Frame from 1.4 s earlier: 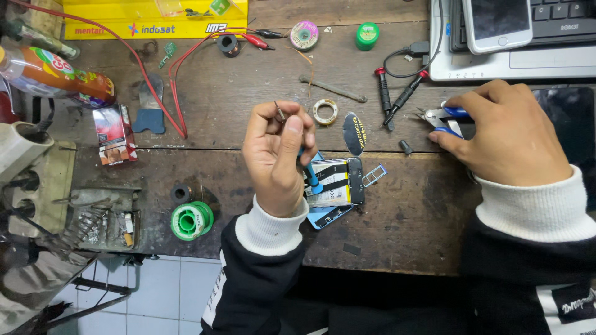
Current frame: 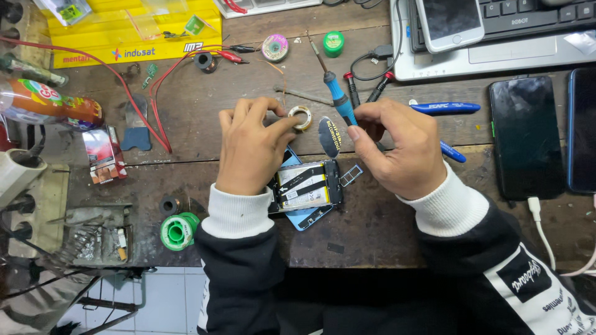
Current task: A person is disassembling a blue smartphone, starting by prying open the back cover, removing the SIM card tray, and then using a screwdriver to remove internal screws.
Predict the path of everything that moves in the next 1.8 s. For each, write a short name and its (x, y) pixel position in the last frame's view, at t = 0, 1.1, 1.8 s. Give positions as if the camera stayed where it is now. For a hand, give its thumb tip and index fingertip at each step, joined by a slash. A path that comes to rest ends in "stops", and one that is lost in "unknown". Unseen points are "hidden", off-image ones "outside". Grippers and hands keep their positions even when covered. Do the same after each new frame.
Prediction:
blue-handled screwdriver: (337, 93) (292, 133) (369, 65)
small tape roll: (299, 118) (211, 119) hidden
opened smartphone with exposed battery: (304, 187) (285, 190) (306, 139)
left hand: (291, 134)/(299, 121) (182, 111)/(180, 101) (196, 150)/(194, 86)
right hand: (353, 125)/(357, 122) (302, 219)/(290, 151) (316, 177)/(342, 105)

